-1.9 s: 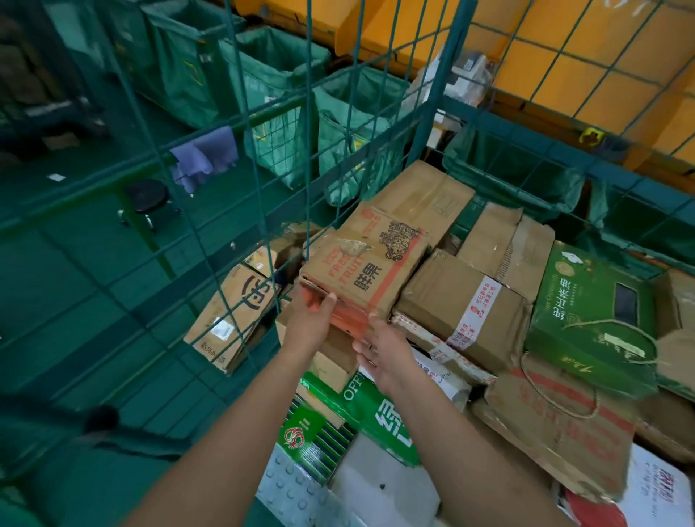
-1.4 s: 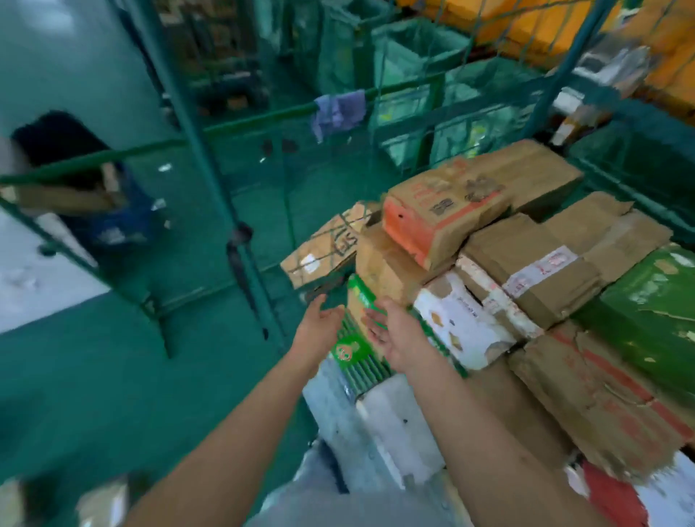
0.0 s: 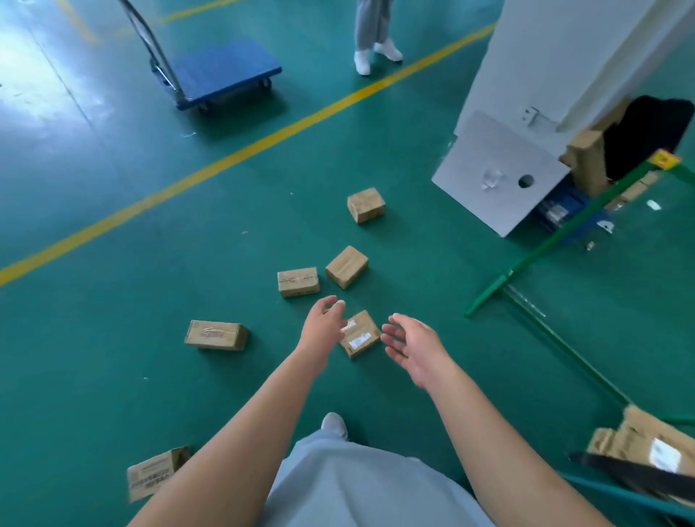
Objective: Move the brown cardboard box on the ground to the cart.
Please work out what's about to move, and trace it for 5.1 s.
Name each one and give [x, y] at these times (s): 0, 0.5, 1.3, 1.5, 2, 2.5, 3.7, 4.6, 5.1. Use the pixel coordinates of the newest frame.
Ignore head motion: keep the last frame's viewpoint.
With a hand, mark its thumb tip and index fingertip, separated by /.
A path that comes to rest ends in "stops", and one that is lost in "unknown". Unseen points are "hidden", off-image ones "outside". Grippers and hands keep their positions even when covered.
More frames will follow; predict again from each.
taped brown cardboard box with black logo: [366, 204] [366, 204] [366, 204] [366, 204] [366, 204] [366, 204] [348, 163] [388, 137] [430, 193]
left hand: [341, 304]/[338, 299] [333, 228]/[329, 228] [406, 126]/[400, 133] [402, 122]/[396, 130] [378, 144]/[375, 152] [364, 189]/[360, 196] [340, 155]/[341, 169] [409, 116]/[407, 145] [468, 179]/[465, 202]
right hand: [394, 318]/[387, 322] [387, 224]/[382, 229] [441, 119]/[438, 123] [436, 118]/[433, 125] [412, 136]/[412, 143] [392, 181]/[395, 187] [353, 138]/[356, 146] [388, 86]/[382, 117] [426, 146]/[410, 167]

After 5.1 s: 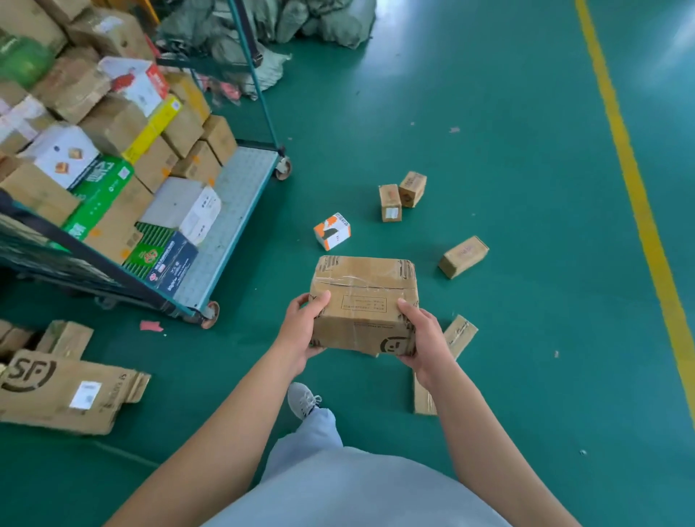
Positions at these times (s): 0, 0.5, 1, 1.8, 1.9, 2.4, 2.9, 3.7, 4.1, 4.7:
taped brown cardboard box with black logo: [364, 303] [259, 234] [207, 189] [124, 133] [109, 130] [48, 115] outside [12, 79] [69, 90] [59, 107]
left hand: [329, 294]/[321, 299] [211, 218]/[211, 228] [160, 169]/[157, 180] [73, 103]/[75, 119] [54, 101]/[59, 117] outside outside outside [20, 54]/[13, 68] [29, 57]/[10, 70]
right hand: [397, 302]/[403, 311] [266, 212]/[279, 222] [208, 151]/[219, 160] [113, 80]/[125, 90] [93, 75]/[104, 86] [17, 53]/[46, 76] outside outside/[4, 31] [31, 25]/[56, 45] [58, 61]/[61, 54]

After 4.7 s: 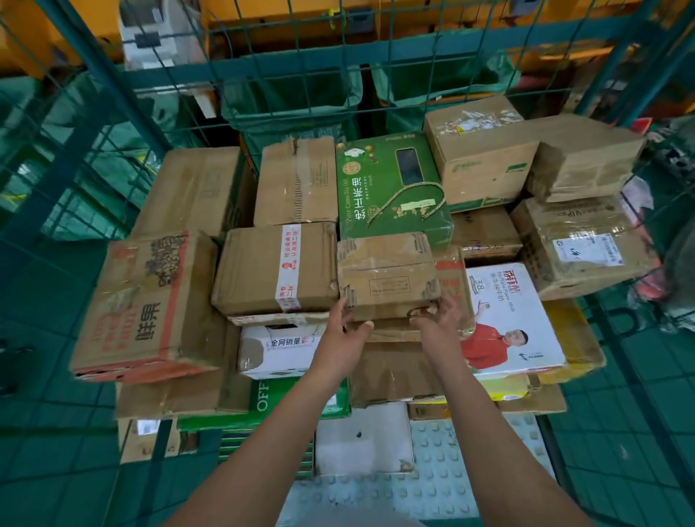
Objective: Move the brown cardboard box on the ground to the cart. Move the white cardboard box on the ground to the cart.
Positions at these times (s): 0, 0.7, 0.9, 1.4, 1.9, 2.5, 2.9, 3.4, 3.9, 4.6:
left hand: [372, 318]/[343, 293] [364, 418]/[362, 390] [357, 495]/[361, 498] outside outside outside outside outside outside outside
right hand: [414, 323]/[440, 297] [414, 446]/[420, 428] outside outside outside outside outside outside outside outside

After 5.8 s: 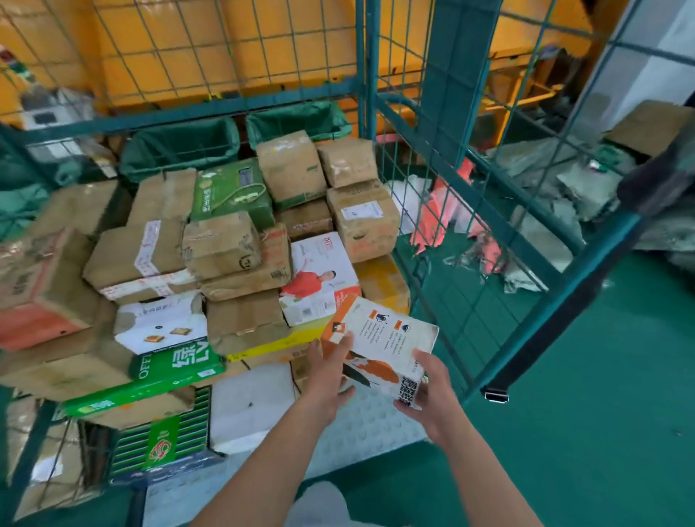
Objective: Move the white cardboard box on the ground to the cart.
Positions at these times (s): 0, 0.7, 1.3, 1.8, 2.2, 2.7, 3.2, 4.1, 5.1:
white cardboard box with orange artwork: [380, 346] [393, 264] [376, 235] [377, 238] [376, 234] [363, 224] [323, 219] [291, 182] [290, 184]
left hand: [353, 330]/[324, 336] [392, 271]/[370, 273] [369, 252]/[377, 262] [376, 257]/[381, 266] [374, 258]/[382, 266] [356, 237]/[360, 251] [314, 235]/[320, 241] [285, 192]/[296, 201] [355, 256]/[357, 265]
right hand: [410, 355]/[417, 359] [401, 283]/[418, 302] [401, 248]/[403, 254] [393, 245]/[418, 265] [391, 243]/[417, 261] [381, 242]/[389, 255] [344, 230]/[357, 247] [319, 193]/[320, 197] [371, 275]/[366, 281]

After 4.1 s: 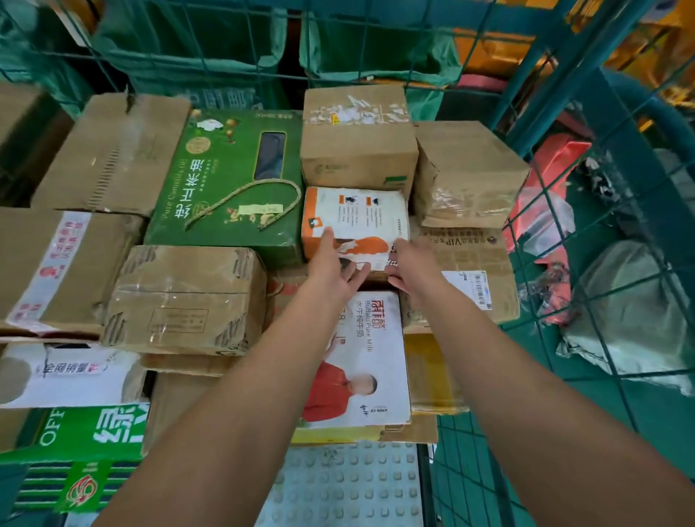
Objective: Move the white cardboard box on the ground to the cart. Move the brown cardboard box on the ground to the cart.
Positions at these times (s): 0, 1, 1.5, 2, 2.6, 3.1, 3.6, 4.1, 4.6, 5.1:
left hand: [337, 225]/[350, 240] [446, 489]/[447, 521] outside unknown
right hand: [397, 245]/[395, 246] outside outside unknown

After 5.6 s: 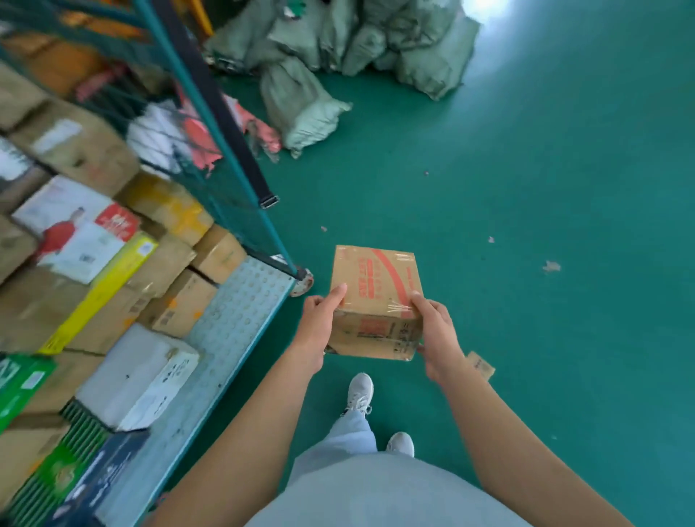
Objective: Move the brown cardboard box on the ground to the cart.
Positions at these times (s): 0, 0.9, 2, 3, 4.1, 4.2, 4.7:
brown cardboard box with red curved stripe: [375, 301] [74, 291] [74, 144] [95, 165] [96, 177] [96, 177] hidden
left hand: [343, 282]/[337, 304] [18, 317]/[45, 318] [59, 161]/[68, 169] [115, 175]/[107, 188] [62, 355]/[66, 358] [84, 400]/[85, 401] outside
right hand: [411, 294]/[412, 306] [108, 267]/[121, 281] [93, 148]/[153, 160] [130, 189]/[142, 188] [66, 326]/[71, 334] [73, 368]/[82, 375] outside

